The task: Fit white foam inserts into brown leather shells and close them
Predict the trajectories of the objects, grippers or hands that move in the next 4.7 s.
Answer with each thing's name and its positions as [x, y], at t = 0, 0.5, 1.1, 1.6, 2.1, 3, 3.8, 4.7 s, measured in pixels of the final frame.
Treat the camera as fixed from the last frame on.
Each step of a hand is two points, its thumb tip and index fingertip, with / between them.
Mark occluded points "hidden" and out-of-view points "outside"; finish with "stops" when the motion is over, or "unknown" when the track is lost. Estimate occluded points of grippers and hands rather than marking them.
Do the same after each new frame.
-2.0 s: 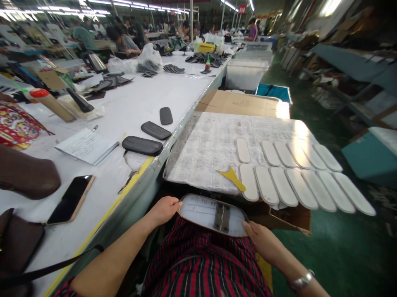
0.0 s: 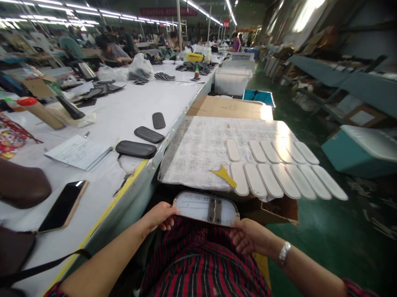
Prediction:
left hand: [181, 209]/[175, 218] [182, 206]/[174, 217] [210, 225]/[220, 221] [177, 201]/[175, 210] [178, 201]/[177, 211] [176, 199]/[173, 207] [183, 199]/[174, 201] [193, 200]/[194, 191]
right hand: [231, 224]/[231, 238] [232, 222]/[231, 235] [230, 225]/[232, 236] [239, 213]/[240, 227] [233, 214]/[238, 225] [236, 213]/[239, 226] [233, 210]/[240, 219] [242, 182]/[243, 184]

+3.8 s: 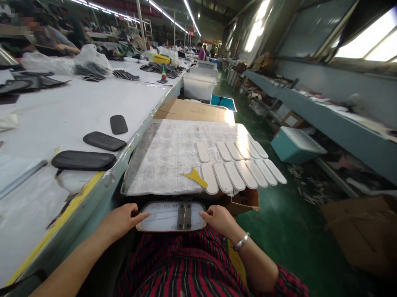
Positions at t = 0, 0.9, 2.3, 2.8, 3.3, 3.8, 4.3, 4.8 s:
brown leather shell on hinged oval mold: [172, 217] [173, 215] [171, 221] [173, 220] [173, 226] [175, 226] [170, 221] [172, 221]
white oval foam insert: [210, 178] [208, 175] [191, 206] [191, 205] [177, 218] [177, 218] [171, 215] [173, 215]
left hand: [148, 212]/[138, 216] [159, 212]/[160, 200] [160, 171]/[161, 169] [150, 227]/[142, 210] [145, 233]/[143, 211] [145, 222]/[143, 210] [184, 242]/[188, 214] [191, 244]/[197, 215]
right hand: [201, 212]/[208, 220] [211, 183]/[212, 184] [215, 205]/[205, 196] [207, 205]/[199, 203] [195, 216]/[194, 214] [194, 215]/[194, 213] [196, 215]/[195, 211] [217, 197]/[216, 197]

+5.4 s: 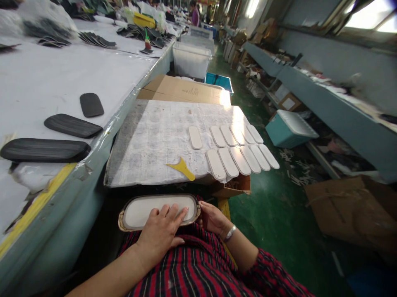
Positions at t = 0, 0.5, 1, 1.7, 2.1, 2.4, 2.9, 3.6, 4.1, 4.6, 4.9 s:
right hand: [199, 205]/[199, 209] [201, 204]/[197, 210] [199, 208]/[198, 211] [200, 207]/[197, 211] [197, 208]/[197, 211] [195, 206]/[198, 211] [199, 202]/[198, 213] [190, 207]/[198, 212] [191, 206]/[198, 214] stops

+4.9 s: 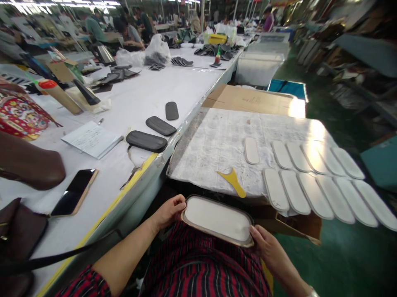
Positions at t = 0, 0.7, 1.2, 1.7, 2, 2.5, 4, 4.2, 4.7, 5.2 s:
left hand: [187, 204]/[183, 205] [223, 212]/[229, 195] [233, 220]/[242, 216] [194, 207]/[205, 196] [192, 210]/[200, 197] [197, 222]/[206, 199] [193, 226]/[187, 197] [192, 225]/[187, 197] [189, 220]/[184, 194] [227, 246]/[231, 206]
right hand: [249, 227]/[255, 240] [252, 222]/[245, 209] [244, 247]/[241, 214] [221, 203]/[211, 201] [206, 198]/[197, 199] [227, 190]/[218, 186] [210, 240]/[209, 197] [200, 233]/[197, 192] [203, 191]/[204, 172] [233, 190]/[239, 180]

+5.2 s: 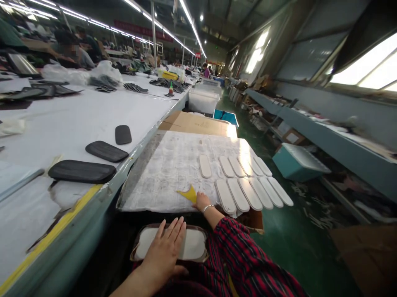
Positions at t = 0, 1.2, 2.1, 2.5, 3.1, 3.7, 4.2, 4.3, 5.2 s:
brown leather shell on hinged oval mold: [170, 248] [167, 245] [167, 245] [167, 246] [171, 244] [177, 248] [182, 254] [181, 253] [175, 246]
white oval foam insert: [171, 244] [168, 240] [169, 239] [169, 240] [173, 238] [178, 242] [182, 249] [182, 248] [176, 239]
yellow forked plastic scraper: [190, 195] [210, 239] [213, 256] [210, 251] [215, 233] [170, 220] [161, 225] [168, 228] outside
left hand: [187, 271]/[188, 225] [195, 273]/[199, 221] [197, 284]/[203, 223] [198, 273]/[204, 220] [181, 246]/[184, 208] [123, 233]/[147, 224] [136, 235]/[146, 230] [142, 236]/[151, 226] [109, 244]/[138, 230]
right hand: [192, 207]/[197, 196] [209, 222]/[212, 231] [213, 239]/[214, 246] [210, 233]/[211, 241] [216, 221]/[218, 225] [150, 214]/[164, 216] [138, 230]/[153, 227] [145, 230]/[161, 228] [140, 281]/[137, 287]

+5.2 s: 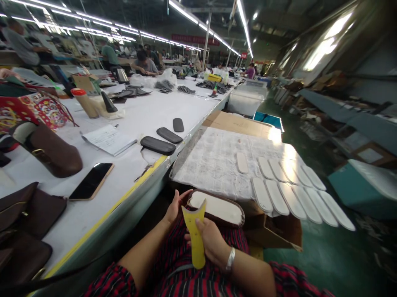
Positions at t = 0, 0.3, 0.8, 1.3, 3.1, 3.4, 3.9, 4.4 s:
brown leather shell on hinged oval mold: [215, 213] [214, 208] [219, 208] [224, 213] [220, 202] [220, 205] [218, 201] [218, 201]
yellow forked plastic scraper: [195, 231] [183, 221] [184, 228] [190, 226] hidden [234, 184] stops
dark brown oval leather panel: [158, 144] [158, 144] [158, 144] [158, 144] [158, 144] [158, 144] [158, 143] [145, 128]
left hand: [179, 189]/[193, 189] [189, 181]/[202, 186] [199, 186]/[204, 192] [211, 194]/[205, 194] [247, 225]/[239, 200] [238, 212]/[236, 192] [173, 149]/[169, 146] [154, 131]/[146, 129]
right hand: [196, 219]/[193, 222] [188, 211]/[181, 217] [189, 214]/[183, 219] [194, 216]/[191, 219] unknown

